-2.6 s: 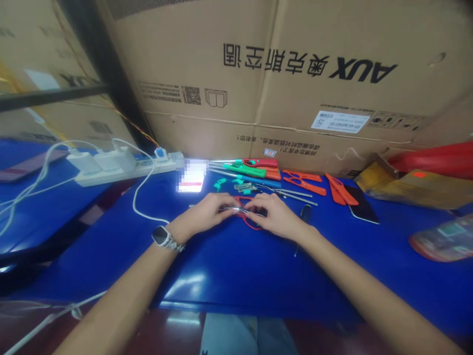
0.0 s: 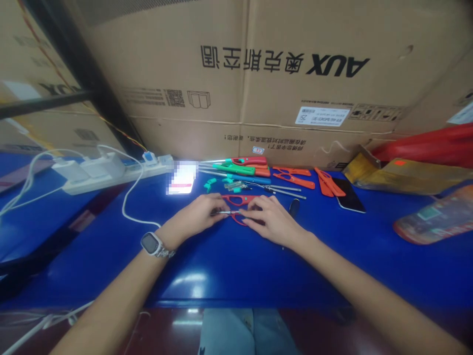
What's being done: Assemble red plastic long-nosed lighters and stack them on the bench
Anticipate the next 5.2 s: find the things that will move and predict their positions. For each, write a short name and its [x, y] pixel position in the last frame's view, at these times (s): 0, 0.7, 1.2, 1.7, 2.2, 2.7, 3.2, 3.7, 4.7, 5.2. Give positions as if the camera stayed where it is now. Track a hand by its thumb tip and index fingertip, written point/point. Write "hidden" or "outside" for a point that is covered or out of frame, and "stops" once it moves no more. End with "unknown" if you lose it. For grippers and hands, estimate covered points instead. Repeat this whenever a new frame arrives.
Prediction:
red plastic lighter cover half: [240, 199] [240, 199] [245, 201] [247, 200] [243, 196] [252, 209] stops
left hand: [228, 214]/[231, 216] [233, 212]/[239, 212] [235, 203]/[242, 198] [237, 191]/[239, 195] [231, 185]/[233, 188] [236, 195]/[237, 194] [245, 224]/[245, 208] stops
right hand: [244, 221]/[237, 215] [245, 219]/[237, 217] [247, 206]/[238, 201] [251, 203]/[249, 198] [249, 204]/[246, 194] [257, 217]/[249, 208] [257, 220]/[252, 215] [256, 218]/[251, 213] [254, 218]/[248, 210] [255, 218]/[251, 209]

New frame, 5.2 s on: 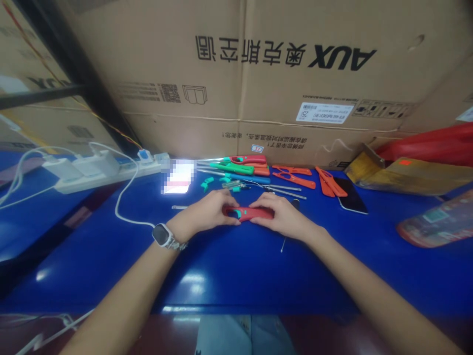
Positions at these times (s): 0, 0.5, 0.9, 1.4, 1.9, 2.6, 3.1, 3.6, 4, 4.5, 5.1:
red long-nosed lighter body with metal nozzle: [237, 214] [237, 215] [238, 213] [238, 213] [237, 213] [234, 205] [243, 185] [236, 197] [242, 197] stops
red plastic lighter cover half: [249, 211] [250, 211] [251, 210] [251, 210] [247, 209] [239, 205] [247, 190] [240, 212] hidden hidden hidden
left hand: [239, 223]/[241, 210] [241, 222]/[238, 213] [242, 219]/[241, 210] [242, 222]/[241, 210] [244, 224]/[239, 214] [241, 209]/[242, 207] [207, 161]/[201, 160] [236, 169]/[240, 179] [250, 197]/[243, 205] [250, 200]/[246, 202] [249, 199]/[243, 206]
right hand: [253, 219]/[249, 210] [258, 220]/[254, 209] [262, 218]/[257, 208] [261, 219]/[259, 210] [242, 220]/[250, 215] [242, 212]/[242, 210] [248, 191]/[244, 194] [235, 193]/[233, 203] [254, 178]/[259, 198] [259, 183]/[263, 203] [251, 185]/[255, 190]

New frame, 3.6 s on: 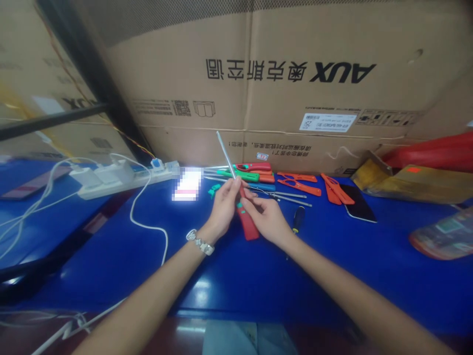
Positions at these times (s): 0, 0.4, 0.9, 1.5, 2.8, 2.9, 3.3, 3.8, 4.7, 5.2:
red long-nosed lighter body with metal nozzle: [242, 204] [247, 204] [250, 204] [250, 202] [251, 200] [246, 191] [247, 202] [240, 196] [241, 220] [243, 219]
red plastic lighter cover half: [246, 219] hidden hidden hidden hidden hidden [253, 223] [250, 203] [253, 220] [255, 215]
left hand: [243, 177]/[246, 187] [255, 205]/[248, 212] [255, 207]/[251, 209] [254, 206]/[248, 213] [256, 198]/[252, 208] [255, 186]/[255, 197] [247, 181]/[250, 187] [236, 176]/[241, 180] [246, 221]/[252, 195] [264, 220]/[248, 208]
right hand: [241, 200]/[239, 210] [259, 186]/[264, 205] [264, 191]/[268, 210] [257, 193]/[260, 197] [257, 190]/[258, 190] [257, 189]/[256, 189] [242, 205]/[242, 213] [245, 210]/[245, 215] [257, 223]/[249, 218] [290, 225]/[296, 216]

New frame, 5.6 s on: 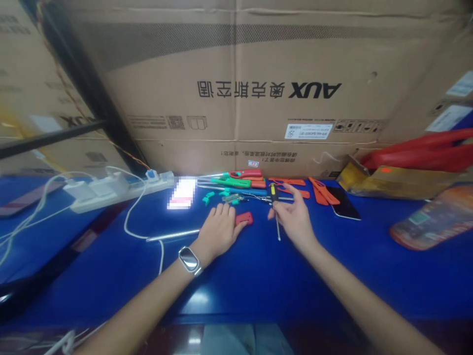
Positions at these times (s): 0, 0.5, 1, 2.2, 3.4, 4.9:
black and yellow screwdriver: [274, 202] [265, 175] [262, 185] [276, 183] [272, 184] [271, 183]
left hand: [247, 222]/[232, 220] [243, 218]/[234, 218] [232, 204]/[231, 209] [245, 205]/[248, 208] [242, 211]/[248, 195] [244, 213]/[248, 201]
right hand: [272, 203]/[280, 186] [256, 179]/[260, 179] [254, 186]/[255, 186] [267, 184]/[270, 184] [261, 188]/[264, 187] [259, 189]/[263, 188]

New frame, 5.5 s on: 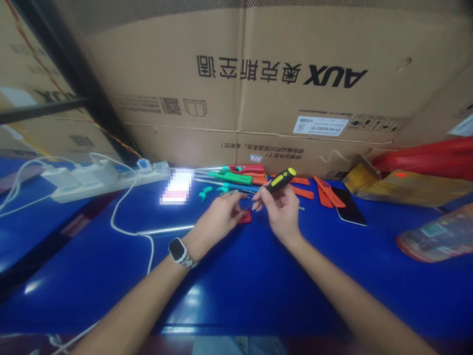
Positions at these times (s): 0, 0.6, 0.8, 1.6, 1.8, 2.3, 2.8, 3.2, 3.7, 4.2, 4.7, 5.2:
black and yellow screwdriver: [276, 184] [271, 183] [269, 184] [259, 186] [265, 184] [272, 179] [267, 181] [260, 184] [257, 182] [256, 182] stops
left hand: [243, 212]/[249, 201] [244, 212]/[252, 201] [248, 215]/[253, 202] [247, 221]/[244, 217] [249, 220]/[246, 212] [248, 212]/[249, 215] [250, 223]/[246, 208] [249, 220]/[245, 217] [249, 221]/[246, 217] [249, 219]/[246, 216] [254, 204]/[251, 206] [251, 206]/[254, 209]
right hand: [261, 189]/[265, 188] [256, 190]/[261, 188] [254, 191]/[261, 189] [248, 195]/[254, 195] [252, 192]/[257, 191] [256, 188]/[261, 187] [254, 190]/[258, 188] [248, 194]/[252, 193] [245, 193]/[249, 187] [244, 193]/[251, 190] [243, 192]/[253, 192] [251, 192]/[249, 189]

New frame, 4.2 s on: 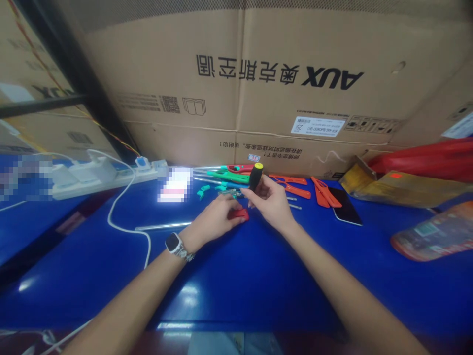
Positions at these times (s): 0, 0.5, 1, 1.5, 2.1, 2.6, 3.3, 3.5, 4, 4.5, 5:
left hand: [247, 217]/[244, 214] [252, 203]/[249, 204] [249, 204]/[252, 208] [254, 202]/[254, 207] [252, 199]/[251, 201] [253, 201]/[248, 199] [254, 201]/[251, 200] [250, 200]/[250, 203] [251, 207]/[255, 207] [247, 219]/[243, 216] [247, 220]/[244, 217]

